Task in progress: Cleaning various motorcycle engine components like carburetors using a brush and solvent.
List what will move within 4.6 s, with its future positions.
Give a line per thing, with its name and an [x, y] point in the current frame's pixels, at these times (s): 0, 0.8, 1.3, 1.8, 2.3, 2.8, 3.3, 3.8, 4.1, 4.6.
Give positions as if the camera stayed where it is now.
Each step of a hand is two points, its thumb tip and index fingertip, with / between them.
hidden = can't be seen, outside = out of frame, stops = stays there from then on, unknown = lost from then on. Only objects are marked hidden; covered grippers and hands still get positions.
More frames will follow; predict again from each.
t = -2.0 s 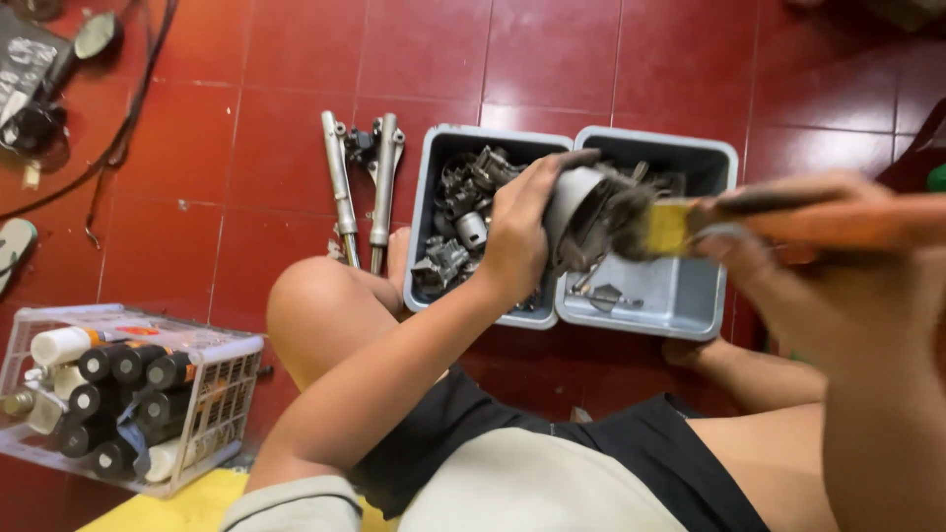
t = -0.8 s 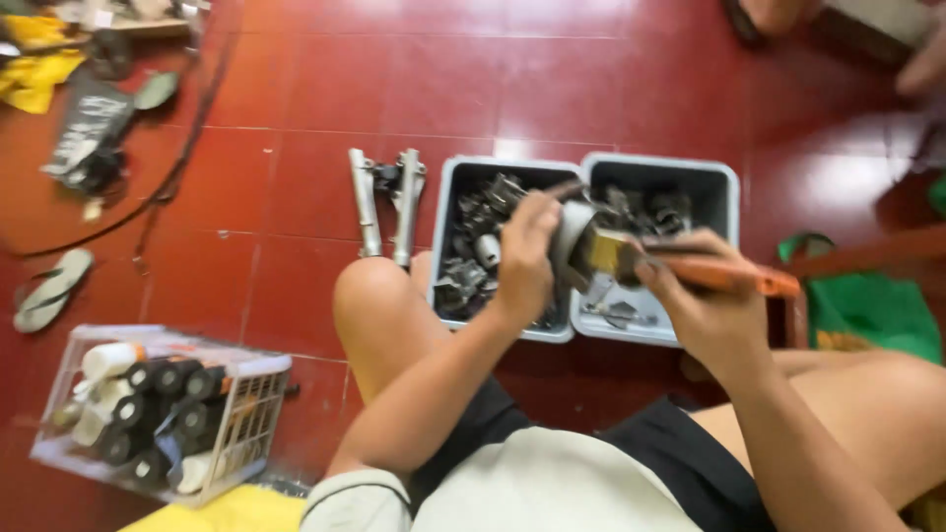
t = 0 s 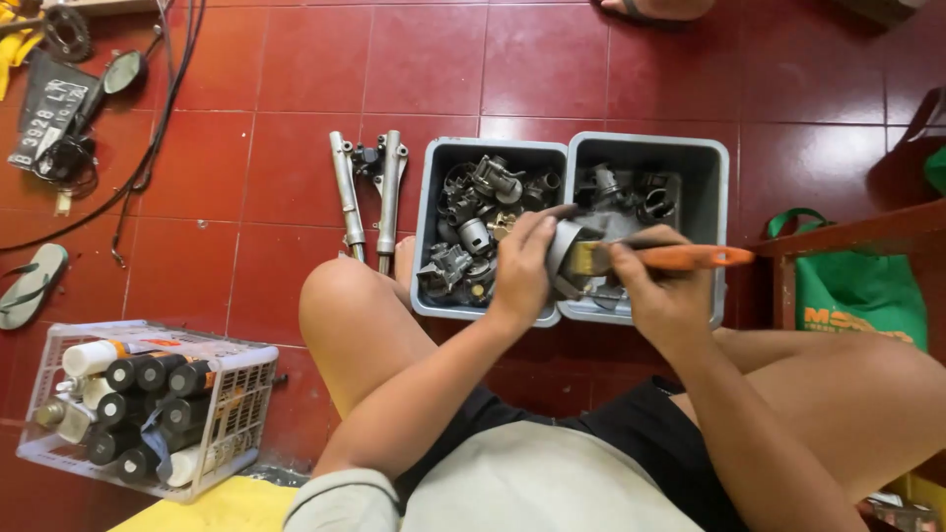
orange-handled paintbrush: [656, 259] [667, 258] [660, 253] [660, 264] [667, 252] [686, 238] [675, 247] [667, 249] stops
left hand: [551, 222]/[572, 205] [566, 221]/[573, 215] [553, 225]/[575, 217] [549, 218]/[579, 211] [560, 217]/[586, 210] [570, 214]/[592, 206] [570, 229]/[590, 225] [569, 228]/[586, 226] stops
right hand: [617, 245]/[623, 250] [634, 245]/[641, 247] [625, 248]/[633, 246] [621, 264]/[628, 260] [630, 257]/[633, 248] [651, 232]/[650, 233] [649, 235]/[650, 235] [642, 239]/[640, 241] [631, 253]/[636, 252] [636, 249]/[639, 254]

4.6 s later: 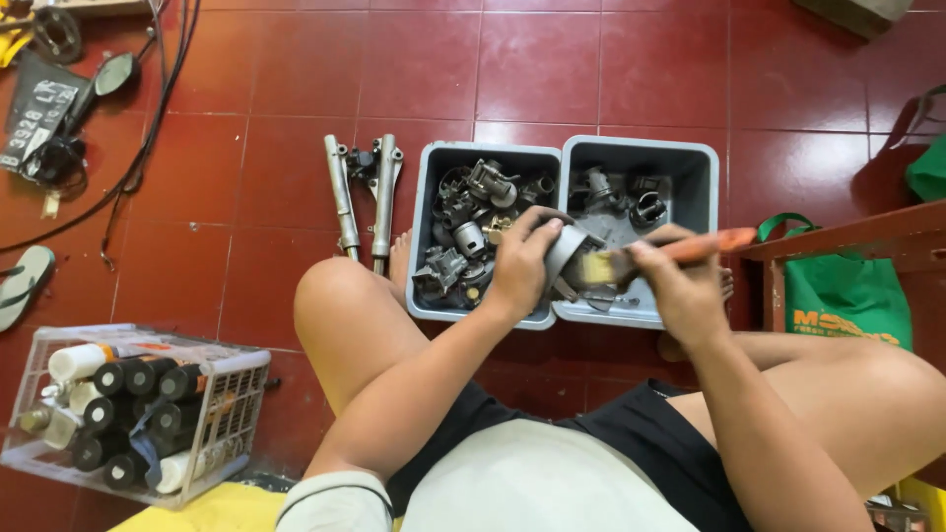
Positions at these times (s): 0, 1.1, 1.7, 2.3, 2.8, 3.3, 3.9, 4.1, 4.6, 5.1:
gray metal carburetor part: [568, 260] [564, 254] [568, 266] [568, 262] [549, 257] [550, 253] [550, 257] [553, 262] [537, 259] [544, 266]
orange-handled paintbrush: [661, 254] [657, 266] [689, 252] [726, 248] [714, 251] [712, 250] [703, 279] [694, 285] [686, 282] [700, 269]
left hand: [558, 225]/[573, 223] [557, 215]/[578, 213] [568, 227]/[587, 223] [550, 226]/[568, 220] [524, 219]/[543, 214] [537, 216]/[556, 220] [543, 221]/[568, 226] [545, 226]/[569, 234] [531, 221]/[550, 222] [529, 223]/[554, 223]
right hand: [629, 248]/[632, 253] [630, 252]/[633, 257] [669, 238]/[668, 247] [722, 236]/[718, 236] [710, 238]/[707, 238] [704, 238]/[701, 239] [689, 271]/[682, 273] [671, 274]/[663, 277] [666, 271]/[666, 275] [688, 261]/[685, 264]

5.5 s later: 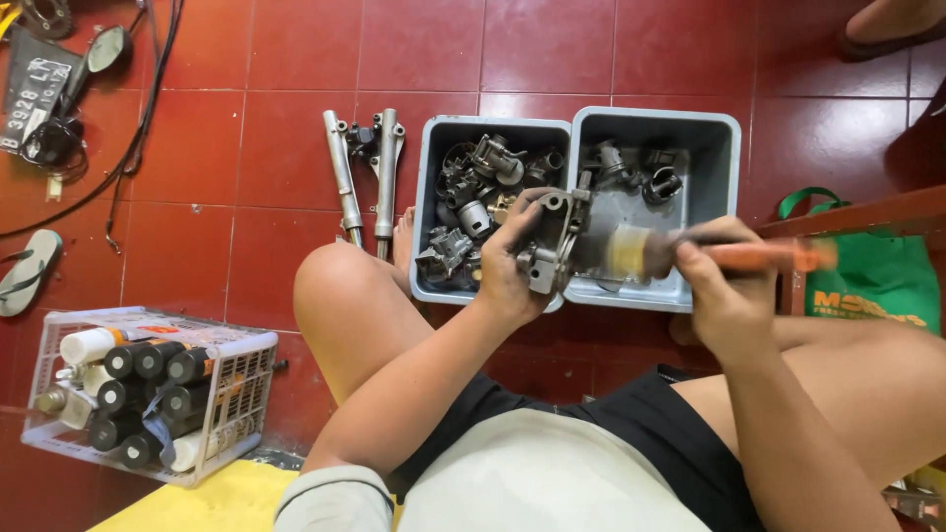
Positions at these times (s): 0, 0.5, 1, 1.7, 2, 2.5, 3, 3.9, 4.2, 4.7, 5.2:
gray metal carburetor part: [554, 241] [580, 251] [576, 257] [561, 215] [560, 224] [565, 256] [572, 268] [587, 254] [586, 241] [585, 236] [593, 238]
orange-handled paintbrush: [702, 256] [751, 271] [754, 273] [764, 263] [671, 281] [712, 299] [677, 314] [729, 199] [726, 192] [728, 195] [735, 189]
left hand: [538, 206]/[551, 197] [562, 222]/[582, 200] [568, 211]/[594, 203] [555, 163]/[587, 141] [558, 181]/[582, 162] [573, 215]/[577, 188] [570, 210]/[580, 230] [599, 231]/[605, 207] [597, 222]/[599, 196] [596, 226]/[594, 195] [600, 216]/[601, 186]
right hand: [683, 245]/[681, 244] [725, 256]/[734, 259] [724, 260]/[729, 258] [701, 258]/[704, 226] [584, 273]/[598, 254] [634, 288]/[653, 268] [599, 311]/[608, 283] [661, 233]/[661, 237] [655, 211]/[662, 218] [651, 217]/[659, 218] [658, 211]/[666, 220]

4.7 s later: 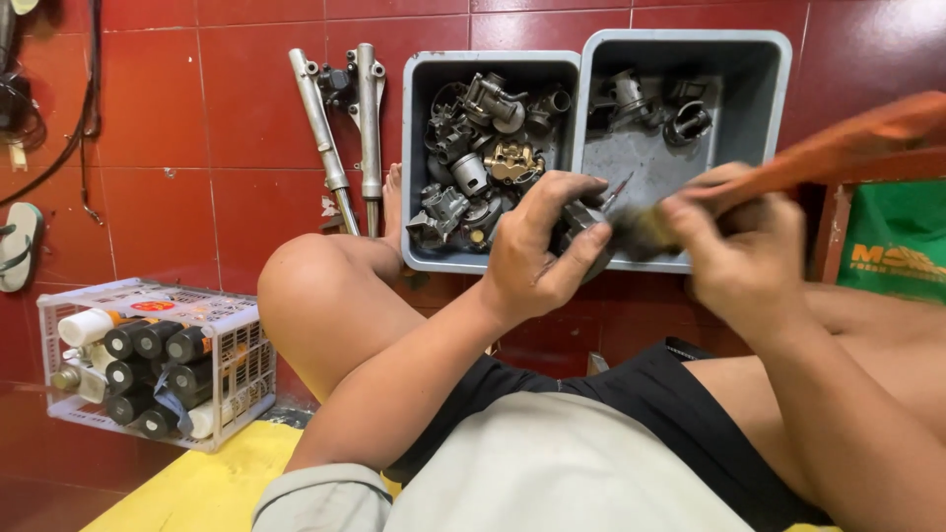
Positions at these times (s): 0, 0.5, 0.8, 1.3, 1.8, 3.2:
gray metal carburetor part: [587, 239] [596, 243] [579, 238] [585, 253] [598, 258] [588, 279]
orange-handled paintbrush: [772, 176] [782, 169] [800, 171] [788, 206] [795, 184] [785, 184]
left hand: [600, 228]/[598, 187] [606, 216]/[608, 176] [561, 166]/[599, 156] [593, 180]/[622, 167] [603, 198]/[640, 188] [614, 203]/[626, 236]
right hand: [670, 202]/[680, 202] [679, 194]/[689, 205] [720, 174]/[720, 179] [676, 222]/[688, 207] [700, 207]/[714, 195] [662, 223]/[677, 210]

